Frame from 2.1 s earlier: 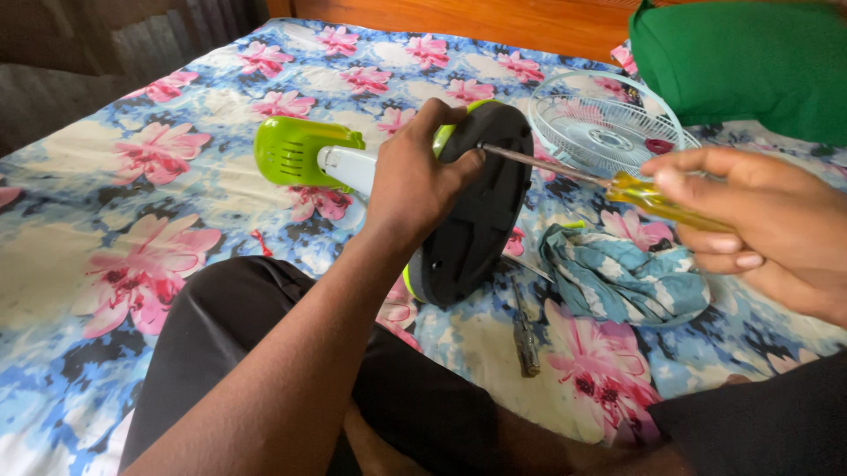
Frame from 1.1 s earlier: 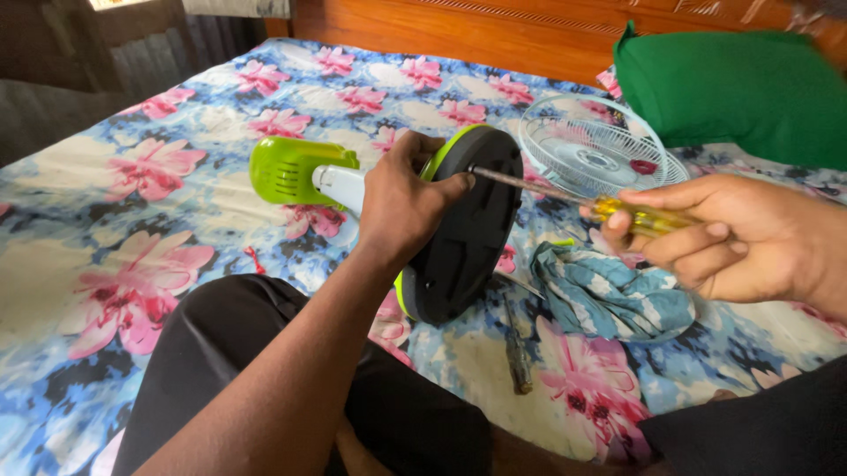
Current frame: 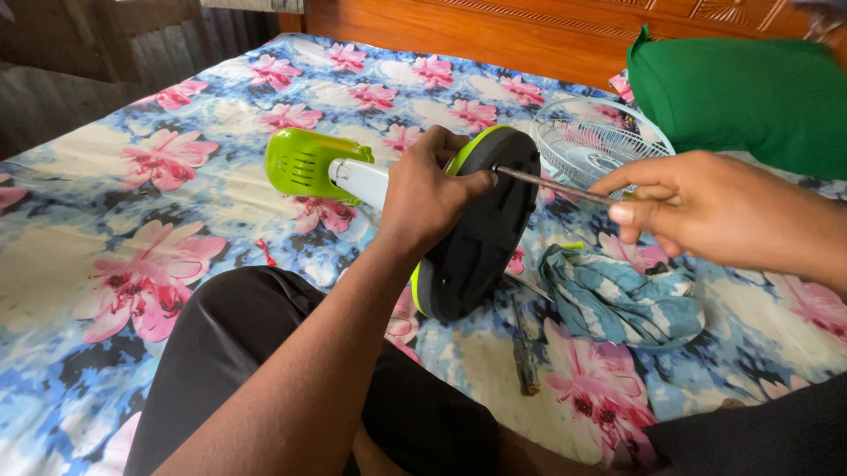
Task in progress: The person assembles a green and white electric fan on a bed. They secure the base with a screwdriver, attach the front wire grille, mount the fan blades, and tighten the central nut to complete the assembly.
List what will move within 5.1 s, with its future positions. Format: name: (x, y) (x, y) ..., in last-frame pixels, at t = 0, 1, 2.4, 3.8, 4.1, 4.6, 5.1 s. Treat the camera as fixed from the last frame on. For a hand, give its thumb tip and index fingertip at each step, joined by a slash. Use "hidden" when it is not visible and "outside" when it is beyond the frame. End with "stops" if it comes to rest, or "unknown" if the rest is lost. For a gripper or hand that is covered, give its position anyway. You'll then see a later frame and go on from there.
green and white table fan: (404, 201) (407, 201) (412, 223) (416, 223) (422, 216) (385, 143) (392, 153)
yellow-handled screwdriver: (615, 205) (625, 207) (600, 360) stops
teal and white cloth: (622, 299) (622, 299) (684, 327) (756, 305) stops
left hand: (487, 183)/(462, 153) (486, 184)/(457, 147) (478, 176)/(444, 150) (487, 181)/(445, 148) (483, 177)/(452, 136) (336, 37)/(330, 29) (344, 56)/(339, 45)
right hand: (623, 215)/(603, 204) (605, 184)/(589, 200) (679, 322)/(686, 286) (602, 303)/(608, 310) (555, 251)/(557, 251) (536, 228)/(534, 223) (519, 161)/(515, 155)

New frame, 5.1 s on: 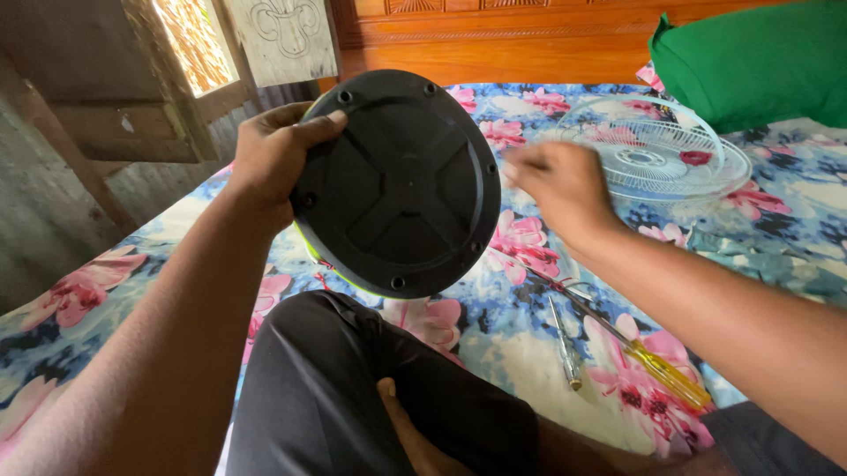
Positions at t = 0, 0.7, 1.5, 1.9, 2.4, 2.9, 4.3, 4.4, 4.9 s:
green and white table fan: (394, 185) (409, 234) (416, 247) (417, 248) (415, 247) (413, 250) stops
yellow-handled screwdriver: (635, 349) (635, 349) (635, 349) (635, 349) (641, 353) (684, 248) (551, 245) (545, 229) (573, 224)
small metal screw: (503, 160) (403, 152) (433, 179) hidden hidden hidden hidden hidden hidden
left hand: (339, 117)/(337, 108) (395, 178)/(387, 158) (428, 214)/(406, 182) (441, 221)/(409, 187) (464, 215)/(432, 180) (457, 212)/(436, 182) stops
right hand: (513, 171)/(509, 166) (413, 156)/(412, 150) (440, 181)/(447, 154) (550, 257)/(552, 261) (632, 362)/(639, 352) (685, 244)/(670, 234) (576, 246)/(570, 227) (577, 233)/(576, 219) (621, 204)/(587, 206)

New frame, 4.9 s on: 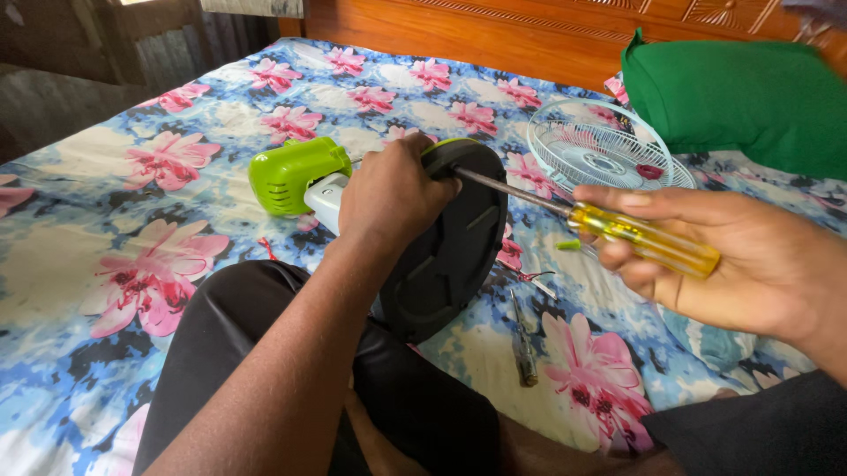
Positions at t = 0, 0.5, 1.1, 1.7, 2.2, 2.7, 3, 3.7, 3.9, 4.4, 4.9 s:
green and white table fan: (390, 222) (390, 225) (386, 221) (383, 222) (383, 222) (380, 232) (379, 226) (400, 217) (400, 218) (406, 217) (352, 87)
yellow-handled screwdriver: (589, 218) (587, 232) (582, 229) (585, 215) (587, 210) (583, 229) (595, 231) (604, 240) (626, 280) (603, 304) (605, 303)
left hand: (455, 185)/(431, 155) (466, 193)/(442, 149) (458, 178)/(465, 163) (456, 177)/(467, 162) (455, 182)/(467, 167) (460, 186)/(474, 171) (457, 182)/(472, 169) (464, 183)/(466, 114) (473, 177)/(458, 116) (448, 176)/(407, 164) outside/(271, 7)
right hand: (625, 206)/(584, 204) (625, 217)/(574, 244) (629, 241)/(600, 224) (618, 206)/(581, 233) (611, 229)/(599, 208) (598, 246)/(586, 222) (602, 200)/(562, 231) (600, 211)/(563, 242) (622, 262)/(607, 275) (604, 295)/(606, 276) (511, 291)/(521, 272)

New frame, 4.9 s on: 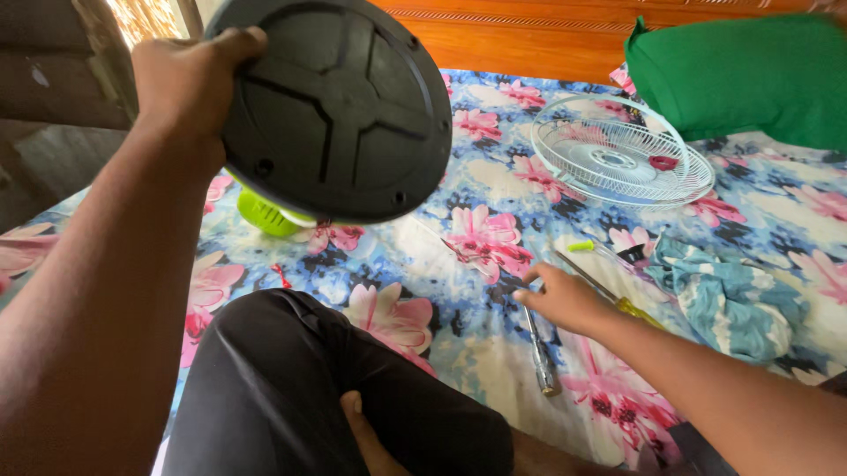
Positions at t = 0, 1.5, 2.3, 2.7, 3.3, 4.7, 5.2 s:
green and white table fan: (333, 119) (303, 114) (304, 123) (266, 128) (253, 136) (235, 114) (306, 182)
yellow-handled screwdriver: (615, 300) (615, 300) (622, 310) (610, 310) (603, 311) (600, 334) (600, 334)
teal and white cloth: (725, 299) (839, 253) hidden hidden hidden hidden hidden
left hand: (254, 33)/(249, 55) (220, 49)/(208, 78) (215, 64)/(215, 83) (157, 84)/(162, 120) (134, 92)/(140, 135) (103, 63)/(133, 74) (218, 177)/(227, 169)
right hand: (518, 301)/(527, 280) (747, 270)/(759, 260) (633, 316)/(637, 312) (617, 320)/(641, 322) (608, 319)/(635, 324) (537, 270)/(541, 272) (420, 242)/(413, 232)

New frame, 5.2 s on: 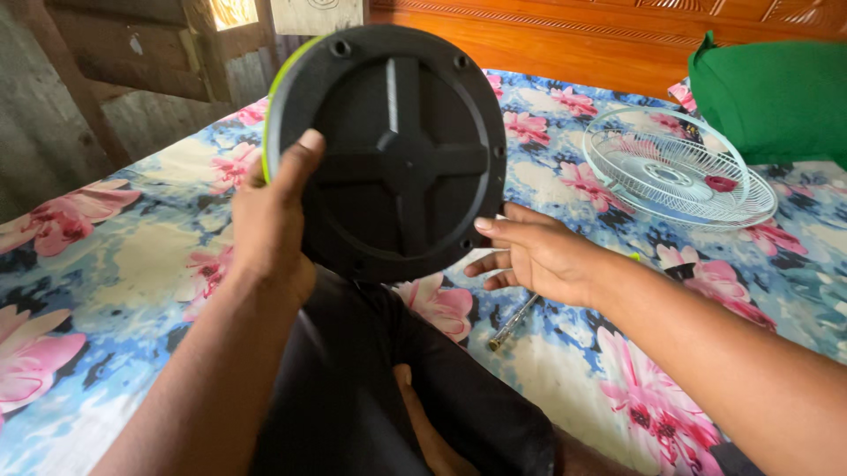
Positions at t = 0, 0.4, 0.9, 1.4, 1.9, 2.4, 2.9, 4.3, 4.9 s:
green and white table fan: (386, 156) (425, 186) (427, 193) (435, 174) (490, 205) (498, 187) (509, 182) (507, 187) (531, 188)
left hand: (312, 141)/(314, 136) (288, 136)/(362, 168) (402, 203)/(426, 203) (435, 194)/(427, 163) (499, 195)/(445, 96) (312, 88)/(332, 94) (425, 195)/(433, 235) (441, 211)/(455, 228) (454, 240)/(450, 260)
right hand: (484, 227)/(474, 218) (504, 238)/(490, 245) (508, 256)/(494, 247) (589, 190)/(541, 214) (599, 217)/(561, 236) (604, 220)/(560, 221) (606, 222)/(566, 215) (597, 255)/(582, 268) (580, 280)/(571, 284)

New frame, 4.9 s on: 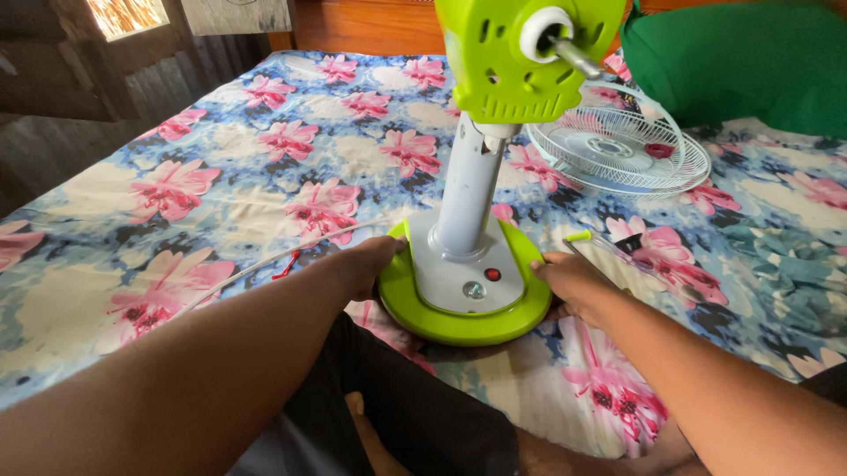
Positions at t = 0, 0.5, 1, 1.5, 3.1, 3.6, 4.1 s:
green and white table fan: (474, 178) (472, 174) (475, 181) (481, 200) (473, 180) (470, 176) (469, 168)
left hand: (404, 241)/(404, 261) (427, 243)/(403, 219) (485, 236)/(443, 185) (481, 251)/(451, 190) (474, 249)/(444, 192) (473, 248)/(442, 189) (465, 249)/(441, 186)
right hand: (532, 264)/(525, 269) (534, 278)/(541, 284) (569, 261)/(569, 260) (598, 253)/(600, 240) unknown

